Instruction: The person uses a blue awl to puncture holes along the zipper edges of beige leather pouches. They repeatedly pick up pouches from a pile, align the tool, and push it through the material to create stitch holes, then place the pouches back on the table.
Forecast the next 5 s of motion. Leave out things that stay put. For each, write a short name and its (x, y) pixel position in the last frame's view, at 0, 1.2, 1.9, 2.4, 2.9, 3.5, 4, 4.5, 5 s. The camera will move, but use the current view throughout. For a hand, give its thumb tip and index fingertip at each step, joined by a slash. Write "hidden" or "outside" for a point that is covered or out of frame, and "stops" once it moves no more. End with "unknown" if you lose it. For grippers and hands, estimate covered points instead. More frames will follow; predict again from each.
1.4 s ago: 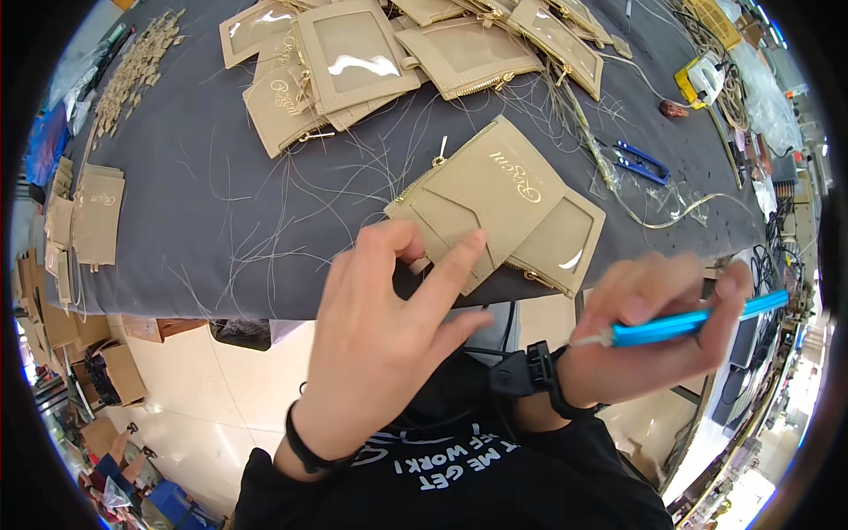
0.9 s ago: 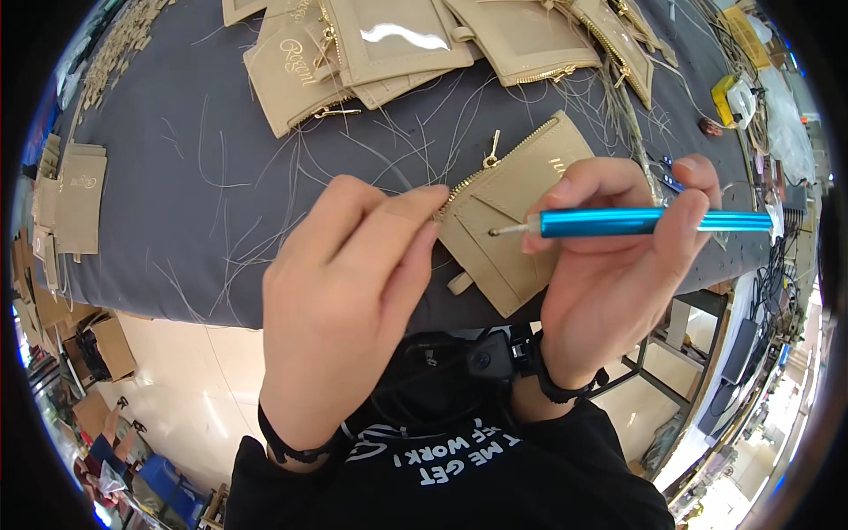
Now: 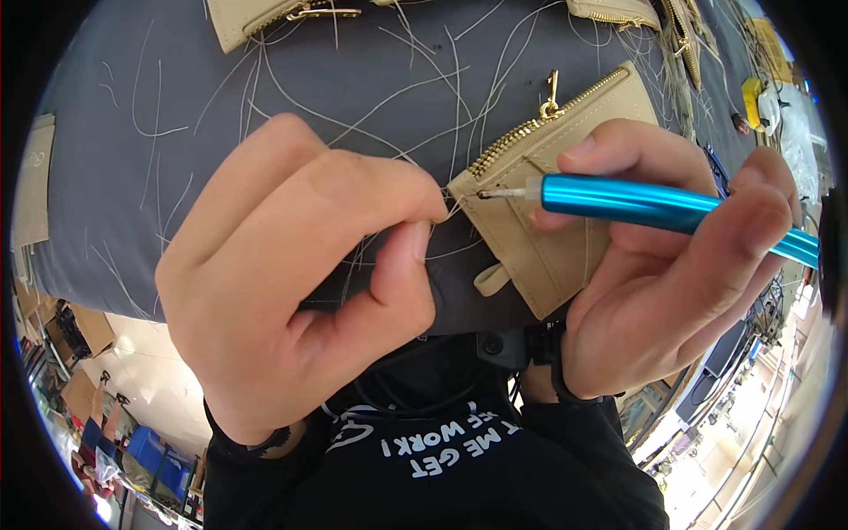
blue pen-shaped awl: (656, 205) (645, 204) (650, 213) (708, 296) (710, 294) (740, 389) (731, 233) (702, 226) (699, 219)
beige zippered leather pouch: (556, 185) (556, 185) (556, 185) (588, 187) (574, 178) (585, 205) (566, 173) stops
left hand: (372, 229)/(411, 201) (377, 246)/(405, 226) (379, 254)/(406, 232) (445, 231)/(422, 175) (508, 216)/(452, 178) (479, 276)/(518, 263) (446, 247)/(443, 237) (480, 252)/(420, 228) (485, 278)/(419, 241)
right hand: (808, 238)/(704, 160) (809, 223)/(698, 154) (802, 212)/(701, 152) (761, 276)/(749, 184) (757, 262)/(744, 232) (785, 357)/(806, 315) (792, 208)/(727, 157) (797, 178)/(727, 138) (793, 177)/(726, 127)

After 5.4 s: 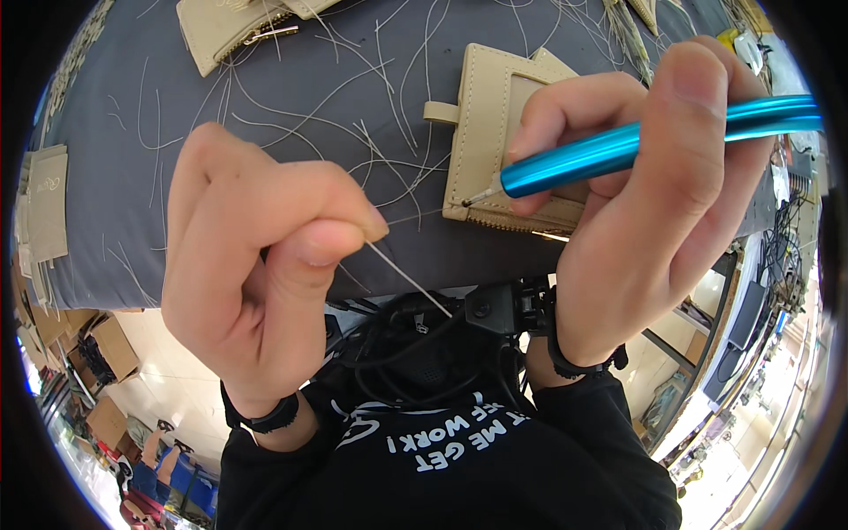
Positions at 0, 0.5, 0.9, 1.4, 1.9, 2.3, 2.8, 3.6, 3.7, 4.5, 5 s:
blue pen-shaped awl: (643, 142) (644, 143) (682, 159) (736, 274) (675, 198) (740, 287) (765, 349) (783, 331) (784, 320) (641, 115) (618, 124)
beige zippered leather pouch: (519, 135) (519, 135) (519, 135) (519, 135) (596, 80) (574, 58) stops
beige zippered leather pouch: (228, 29) (228, 29) (228, 29) (228, 5) hidden hidden (607, 290) (547, 178) (549, 182) (508, 183) (508, 183)
beige zippered leather pouch: (547, 60) (547, 60) (547, 60) (547, 60) (608, 153) (615, 195) (615, 195) (615, 195) (615, 195) hidden hidden
left hand: (364, 240)/(336, 208) (369, 279)/(343, 228) (270, 181)/(258, 158) (194, 14)/(188, 64) unknown
right hand: (710, 31)/(658, 37) (685, 17)/(647, 33) (724, 82)/(657, 66) (789, 244)/(720, 195) (681, 154)/(644, 154) (786, 255)/(754, 226) (799, 323)/(799, 308) (812, 298)/(808, 298) (818, 281)/(813, 277) (769, 122)/(682, 35) (753, 93)/(668, 62)

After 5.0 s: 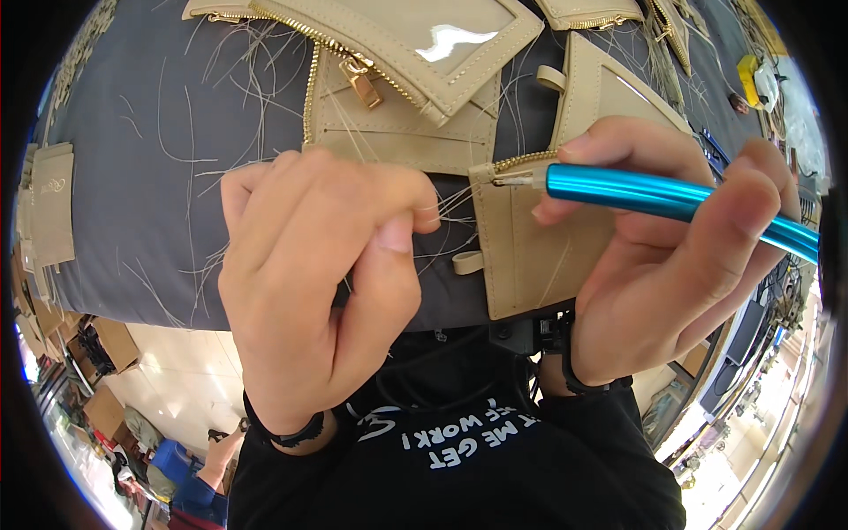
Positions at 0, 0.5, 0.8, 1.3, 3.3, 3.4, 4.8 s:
blue pen-shaped awl: (669, 197) (667, 197) (667, 201) (711, 275) (685, 231) (683, 230) (676, 234)
left hand: (378, 221)/(400, 215) (384, 229)/(397, 214) (383, 234)/(403, 218) (419, 208)/(446, 149) (427, 234)/(440, 220) (428, 234)/(442, 220) (413, 254)/(430, 234)
right hand: (788, 204)/(718, 140) (793, 200)/(711, 148) (785, 199)/(718, 143) (789, 255)/(747, 167) (769, 197)/(712, 155) (768, 195)/(709, 157) (753, 201)/(714, 143)

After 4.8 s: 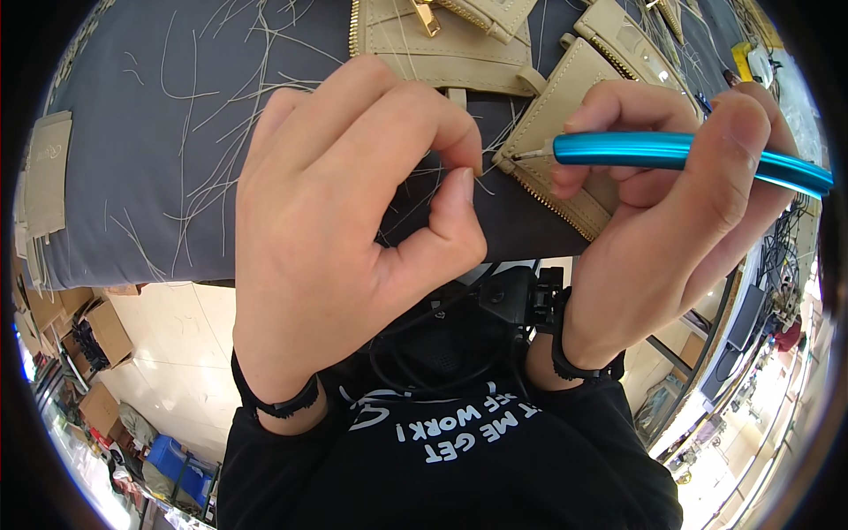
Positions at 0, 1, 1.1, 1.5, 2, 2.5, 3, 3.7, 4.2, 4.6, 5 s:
blue pen-shaped awl: (682, 151) (729, 258) (722, 257) (688, 142) (703, 175) (772, 277) (677, 114) (641, 106) (637, 106) (675, 149) (715, 224)
beige zippered leather pouch: (583, 135) (583, 135) (583, 135) (629, 63) stops
beige zippered leather pouch: (440, 50) (438, 51) (434, 51) (187, 131) (82, 161) (537, 189) (501, 199) (501, 199) (501, 199) (501, 199) (529, 185)
left hand: (416, 184)/(435, 158) (399, 78)/(330, 96) (389, 76)/(327, 97) (86, 189)/(117, 192) (51, 229)/(65, 231) (467, 168)/(419, 133) (349, 153)/(338, 147) (355, 159)/(336, 183) (357, 176)/(331, 194) (263, 120)/(270, 119) (415, 158)/(390, 126)
right hand: (745, 92)/(705, 75) (787, 247)/(776, 181) (778, 241)/(757, 178) (730, 104)/(679, 73) (748, 143)/(705, 104) (816, 257)/(814, 201) (741, 88)/(662, 36) (756, 75)/(657, 42) (760, 92)/(661, 43) (761, 126)/(686, 67) (773, 194)/(735, 137)

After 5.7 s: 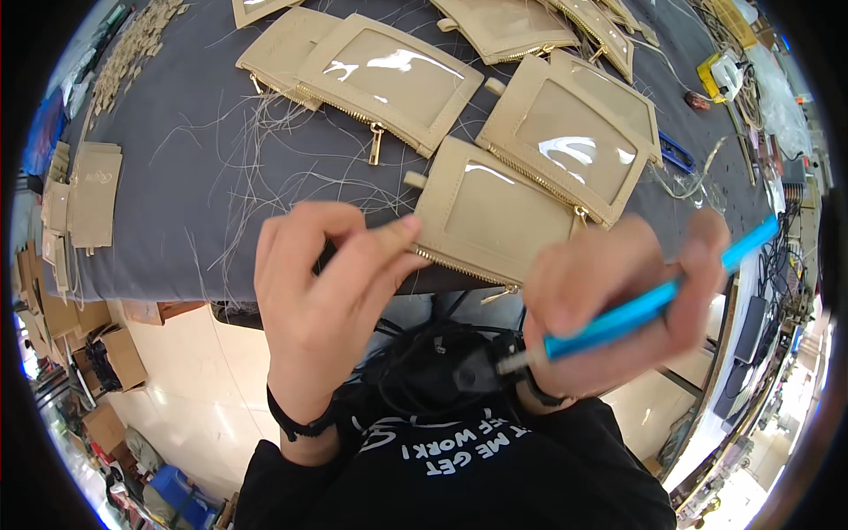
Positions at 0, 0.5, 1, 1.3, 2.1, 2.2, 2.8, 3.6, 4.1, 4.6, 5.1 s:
blue pen-shaped awl: (656, 298) (570, 179) (564, 177) (565, 185) (555, 189) (561, 191) (645, 276) (744, 371) (605, 186) (569, 194) (567, 198)
beige zippered leather pouch: (493, 215) (471, 196) stops
beige zippered leather pouch: (390, 79) (390, 79) (390, 79) (390, 79) (390, 79) (390, 79) (393, 78) (515, 217) (506, 204) (485, 196) (485, 196)
left hand: (410, 265)/(405, 234) (382, 236)/(377, 219) (362, 224)/(361, 225) (352, 227)/(355, 235) (363, 256)/(352, 255) (359, 247)/(351, 246) (351, 97)/(280, 68) (376, 228)/(404, 180) (427, 289)/(402, 236) (402, 283)/(387, 275) (413, 294)/(393, 286)
right hand: (723, 265)/(688, 193) (597, 159)/(559, 121) (587, 129)/(562, 114) (603, 138)/(569, 113) (578, 146)/(560, 129) (587, 158)/(564, 130) (705, 257)/(648, 215) (780, 353)/(783, 344) (656, 160)/(596, 125) (578, 161)/(550, 142) (573, 149)/(524, 167)

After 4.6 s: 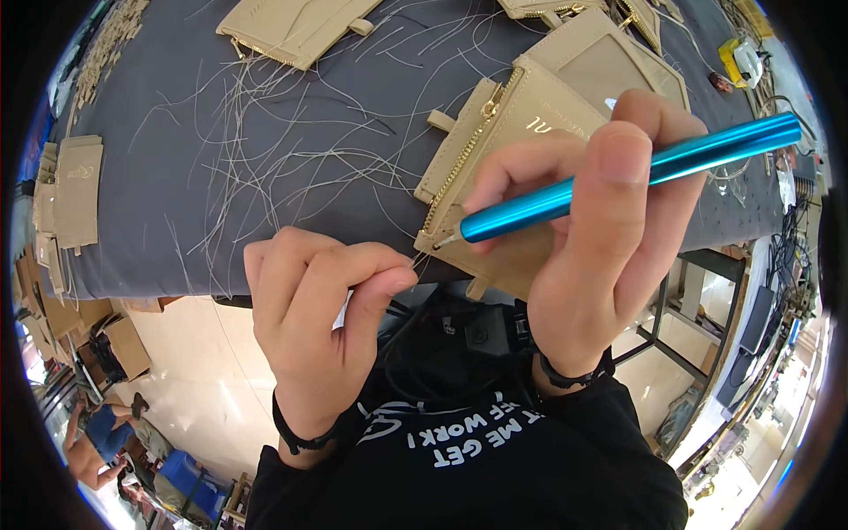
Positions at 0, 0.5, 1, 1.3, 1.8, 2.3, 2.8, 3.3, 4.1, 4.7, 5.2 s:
blue pen-shaped awl: (623, 178) (620, 181) (616, 192) (620, 192) (670, 229) (760, 373) (663, 161) (632, 145) (624, 157) (735, 250) (742, 286)
beige zippered leather pouch: (517, 172) (517, 172) (517, 172) (517, 172) (536, 171) (573, 193) (538, 174) (538, 174) (538, 174) (572, 161) (627, 125)
left hand: (409, 270)/(391, 262) (422, 284)/(398, 275) (423, 292)/(397, 284) (422, 290)/(396, 288) (424, 240)/(389, 232) (436, 256)/(440, 212) (442, 231)/(412, 216) (412, 218)/(397, 218) (408, 249)/(389, 249) (494, 237)/(475, 234) (304, 47)/(247, 28)
right hand: (646, 139)/(593, 110) (643, 124)/(560, 137) (648, 134)/(569, 130) (664, 165)/(553, 146) (734, 180)/(672, 142) (803, 332)/(813, 304) (716, 117)/(647, 77) (672, 71)/(621, 77) (666, 75)/(618, 66) (786, 232)/(765, 145) (784, 267)/(774, 219)

